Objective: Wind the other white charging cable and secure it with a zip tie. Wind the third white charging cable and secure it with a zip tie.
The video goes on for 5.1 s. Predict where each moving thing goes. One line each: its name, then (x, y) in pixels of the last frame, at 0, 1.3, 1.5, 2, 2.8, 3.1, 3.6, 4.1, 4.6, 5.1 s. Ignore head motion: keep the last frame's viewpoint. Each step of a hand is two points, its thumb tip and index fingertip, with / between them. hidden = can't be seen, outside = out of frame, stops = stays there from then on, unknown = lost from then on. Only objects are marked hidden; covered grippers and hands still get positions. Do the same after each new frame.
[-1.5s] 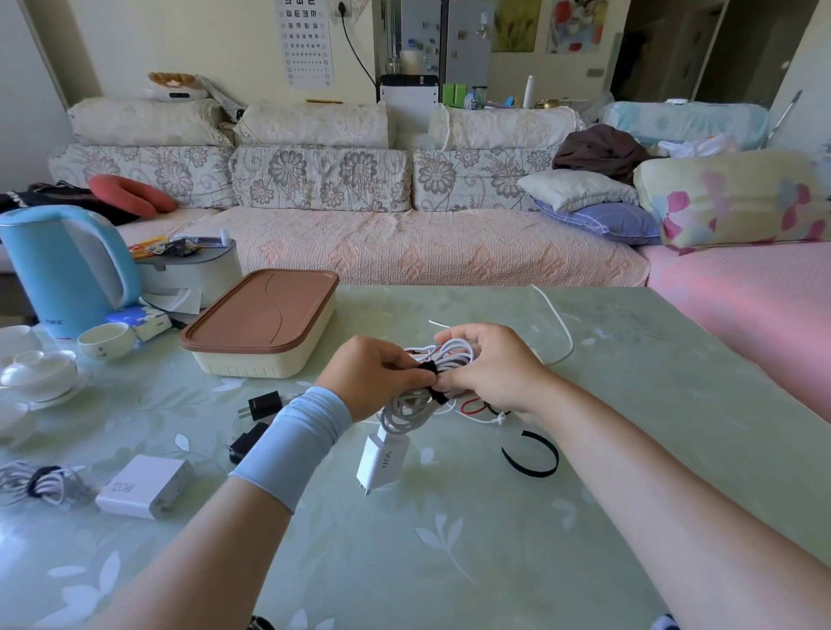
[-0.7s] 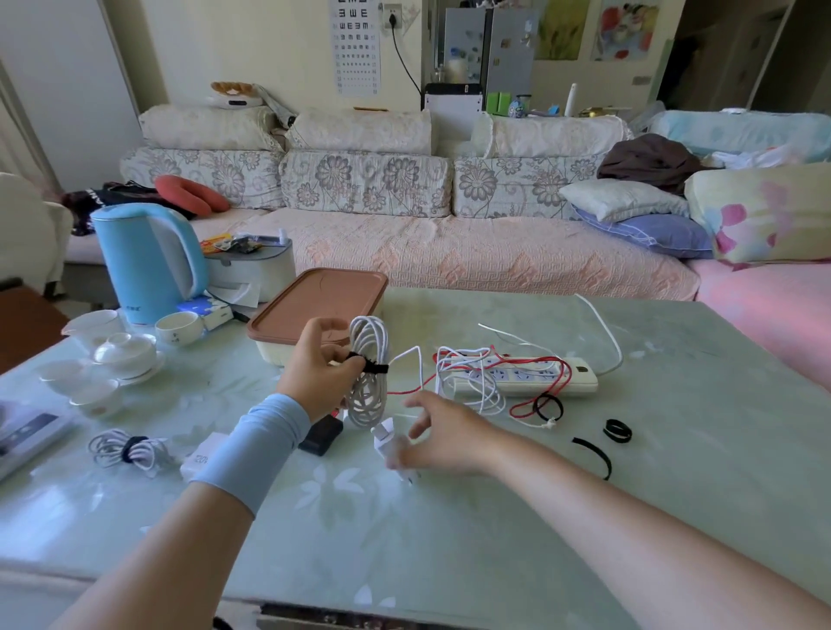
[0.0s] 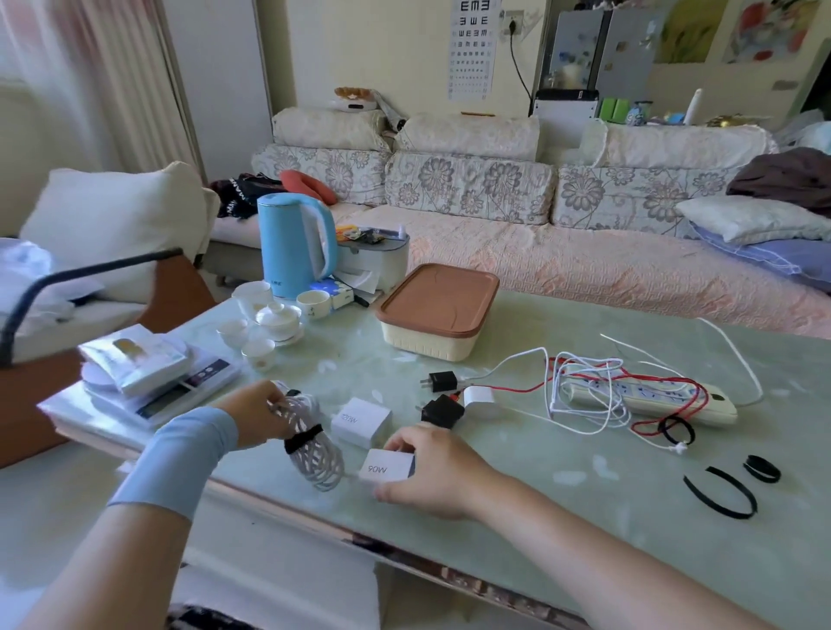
white 90W charger with bundled cable: (338, 451) (301, 422) stops
small rounded white charger with thin cable: (479, 401) hidden hidden (545, 445) (629, 459) (633, 466) (629, 459) (600, 464) stops
left hand: (292, 429)/(286, 421) (493, 396)/(502, 385) (527, 434)/(536, 414) (641, 412)/(632, 431) (658, 313)/(651, 322) (584, 347)/(627, 352) (577, 329)/(594, 286) (647, 290)/(607, 326) (571, 308)/(582, 278) (698, 326)/(646, 348)
right hand: (374, 492)/(388, 457) (531, 420)/(521, 422) (584, 451)/(559, 430) (662, 419)/(636, 411) (657, 355)/(657, 375) (670, 371)/(666, 372) (684, 353)/(665, 350) (708, 374)/(701, 372) (721, 335)/(719, 368) (716, 361)/(700, 360)

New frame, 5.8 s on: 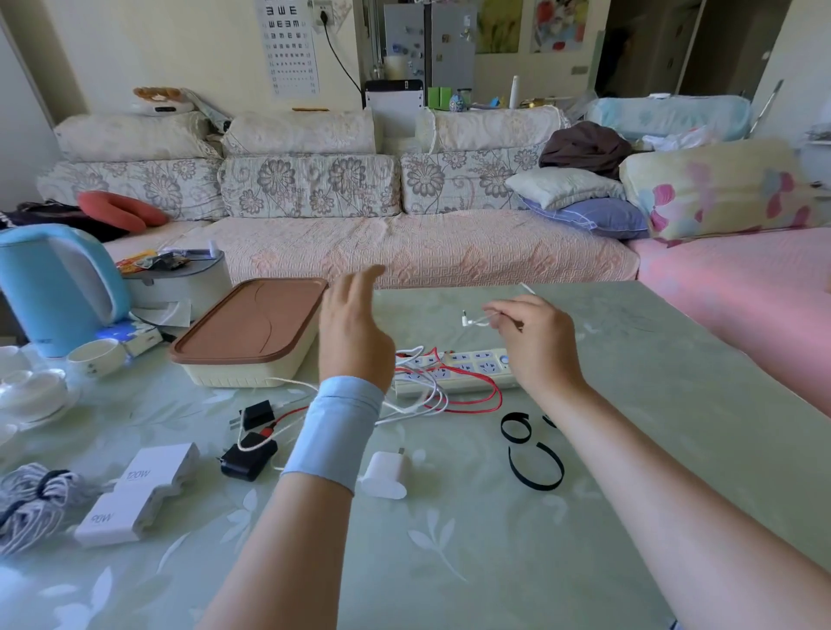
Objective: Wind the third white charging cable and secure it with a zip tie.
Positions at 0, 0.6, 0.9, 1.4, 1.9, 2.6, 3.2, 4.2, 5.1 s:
small rounded white charger with thin cable: (384, 474) (385, 475) (384, 477) (449, 484) (462, 485) (462, 485) (462, 485) (507, 508) (498, 508)
long curved black cable tie: (538, 468) (538, 468) (538, 468) (538, 468) (559, 471) (565, 380) (561, 390) stops
black looped cable tie: (517, 427) (517, 427) (517, 427) (517, 427) (517, 427) (522, 405) hidden (495, 410) (495, 410)
left hand: (353, 337)/(376, 272) (379, 337)/(342, 370) (321, 431)/(324, 439) (429, 458)/(444, 444) (500, 435)/(511, 418) (509, 423)/(513, 403) (447, 407)/(471, 416) (477, 499)/(476, 485) (471, 462)/(456, 466)
right hand: (493, 314)/(485, 308) (427, 388)/(434, 402) (371, 443)/(370, 450) (432, 496)/(434, 449) (550, 473)/(535, 452) (579, 389)/(563, 388) (490, 406)/(479, 418) (554, 407)/(529, 409) (467, 478)/(441, 434)

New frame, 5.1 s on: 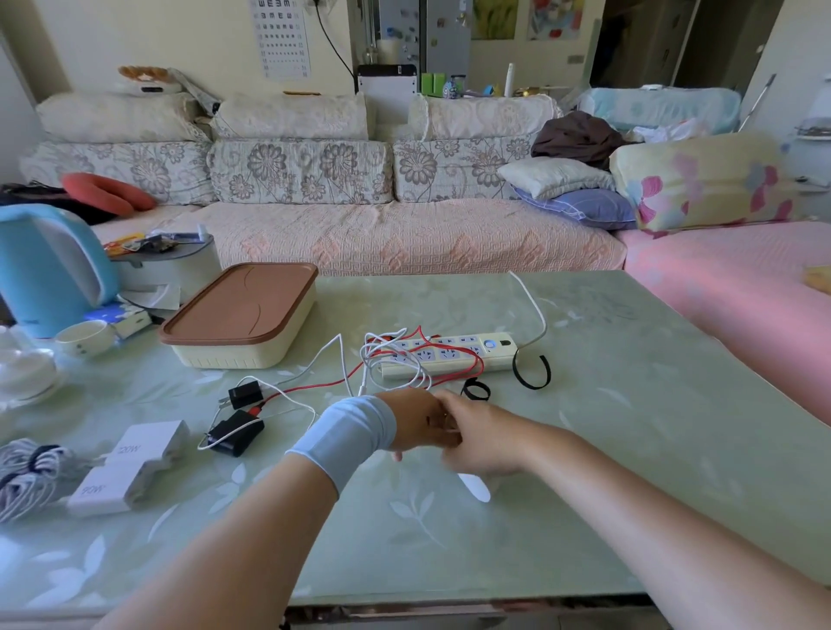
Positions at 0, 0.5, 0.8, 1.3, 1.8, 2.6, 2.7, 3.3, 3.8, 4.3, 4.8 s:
small rounded white charger with thin cable: (475, 481) (496, 435) (470, 430) (430, 426) (412, 460) (470, 445) (465, 441) (447, 441) (437, 461) (426, 426) (408, 441)
left hand: (451, 438)/(437, 441) (404, 370)/(388, 396) (383, 319)/(381, 354) (270, 262)/(291, 282) (298, 269)/(312, 275) (299, 303)/(289, 295) (293, 306)/(310, 300) (348, 326)/(351, 331) (356, 370)/(365, 340) (341, 348)/(349, 359) (347, 308)/(345, 330)
right hand: (446, 452)/(423, 412) (448, 396)/(421, 411) (410, 351)/(378, 357) (397, 354)/(374, 369) (308, 420)/(321, 421) (384, 390)/(408, 413) (388, 375)/(405, 400) (376, 365)/(395, 393) (360, 378)/(366, 405) (377, 334)/(382, 367) (321, 384)/(351, 398)

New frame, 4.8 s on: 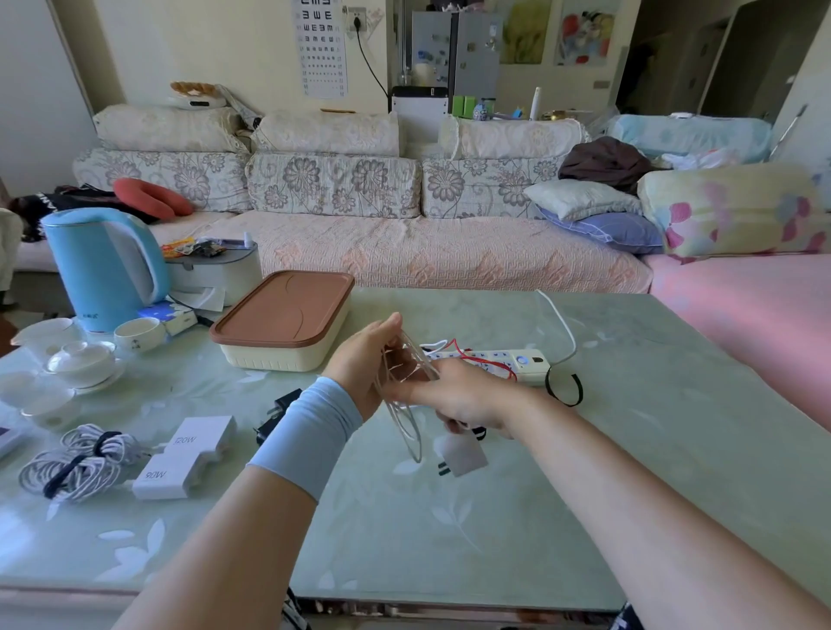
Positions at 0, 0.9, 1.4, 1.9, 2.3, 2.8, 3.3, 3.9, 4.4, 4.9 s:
small rounded white charger with thin cable: (457, 447) (448, 456) (465, 452) (466, 447) (412, 416) (399, 434) (420, 436) (425, 428) (434, 437) (441, 431)
coiled black cable tie: (478, 433) hidden hidden hidden hidden (465, 427) (467, 357) (468, 389) (487, 309) (466, 341)
left hand: (402, 318)/(401, 339) (401, 303)/(379, 326) (409, 279)/(413, 318) (457, 339)/(464, 369) (423, 328)/(429, 346) (428, 350)/(429, 366) (456, 366)/(440, 380) (472, 364)/(469, 375) (473, 372)/(475, 390) (478, 347)/(481, 371)
right hand: (381, 388)/(406, 403) (402, 413)/(398, 423) (424, 392)/(427, 411) (435, 375)/(440, 388) (464, 390)/(449, 396) (471, 433)/(477, 435) (469, 365)/(483, 367) (482, 355)/(508, 384) (495, 326)/(487, 318) (468, 358)/(472, 375)

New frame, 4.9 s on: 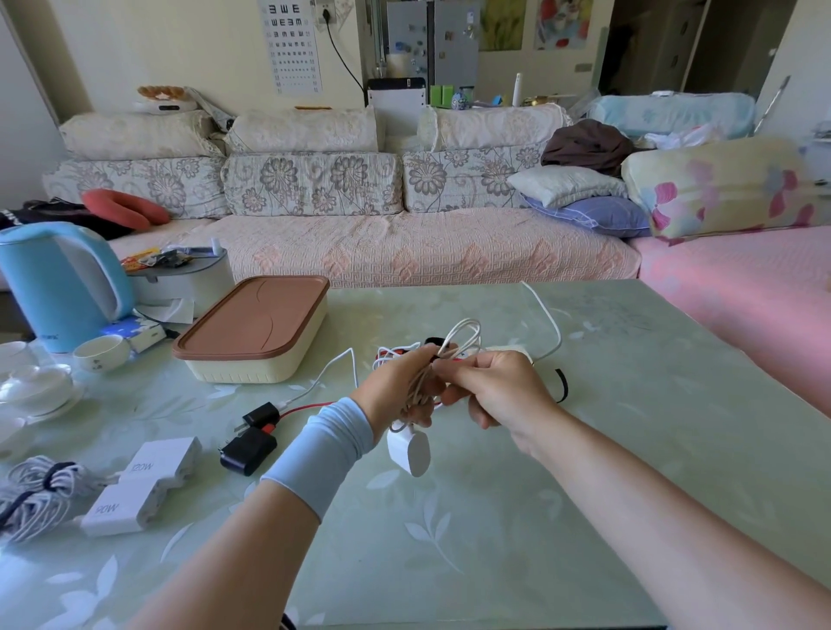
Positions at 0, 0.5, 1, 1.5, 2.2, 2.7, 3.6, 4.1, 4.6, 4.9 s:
small rounded white charger with thin cable: (409, 444) (413, 434) (391, 444) (391, 453) (410, 465) (403, 462) (402, 450) (392, 466) (412, 450) (409, 443)
coiled black cable tie: (435, 344) (426, 352) (439, 371) (448, 379) (453, 384) (430, 375) (430, 372) (430, 395) (442, 384) (440, 392)
left hand: (446, 350)/(451, 376) (421, 333)/(438, 371) (446, 364)/(453, 399) (456, 378)/(446, 405) (456, 381)/(450, 406) (429, 372)/(433, 392) (431, 357)/(427, 387) (442, 376)/(423, 372) (436, 372)/(423, 369) (444, 375)/(444, 382)
right hand: (436, 363)/(441, 382) (442, 370)/(437, 396) (465, 390)/(445, 385) (460, 379)/(453, 373) (466, 378)/(464, 378) (441, 379)/(437, 374) (432, 398)/(434, 386) (434, 399)/(443, 395) (443, 392)/(447, 380) (442, 394)/(448, 383)

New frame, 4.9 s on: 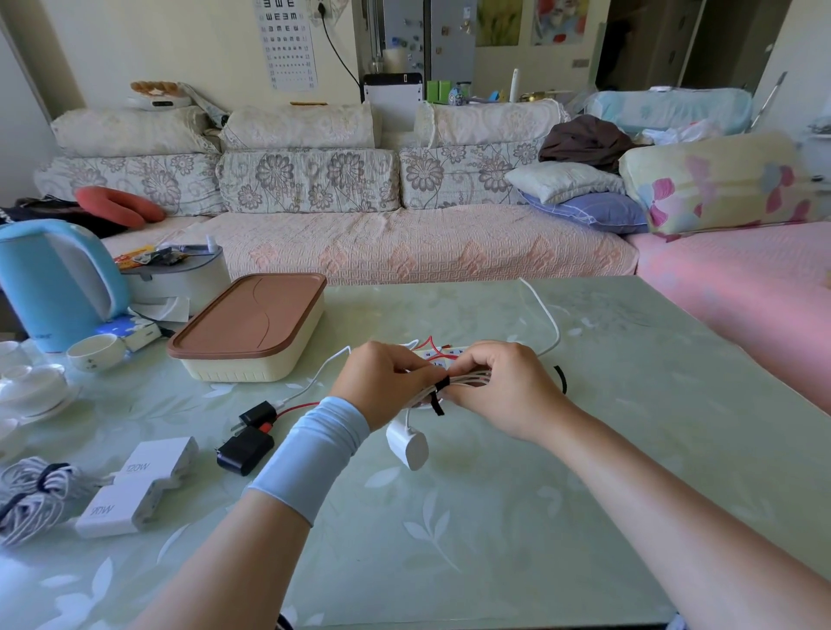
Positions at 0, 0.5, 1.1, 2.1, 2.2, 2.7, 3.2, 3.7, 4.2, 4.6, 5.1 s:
small rounded white charger with thin cable: (408, 442) (408, 448) (408, 467) (401, 456) (401, 458) (400, 455) (400, 449) (358, 442) (260, 489) (237, 513) (247, 497)
coiled black cable tie: (439, 390) (451, 386) (441, 383) (454, 396) (454, 396) (454, 397) (424, 376) (329, 380) (174, 467) (141, 480) hidden
left hand: (443, 372)/(442, 380) (442, 386)/(447, 380) (429, 377)/(439, 392) (444, 398)/(457, 409) (444, 400)/(457, 394) (446, 403)/(435, 369) (418, 383)/(431, 383) (334, 393)/(331, 382) (180, 484)/(172, 462) (147, 493)/(130, 485) (177, 470)/(142, 458)
right hand: (440, 392)/(447, 380) (443, 394)/(451, 382) (470, 378)/(441, 380) (446, 387)/(456, 380) (445, 388)/(460, 379) (446, 414)/(441, 408) (444, 392)/(464, 331) (357, 450)/(371, 447) (260, 499)/(264, 478) (233, 540)/(234, 500) (242, 518)/(237, 472)

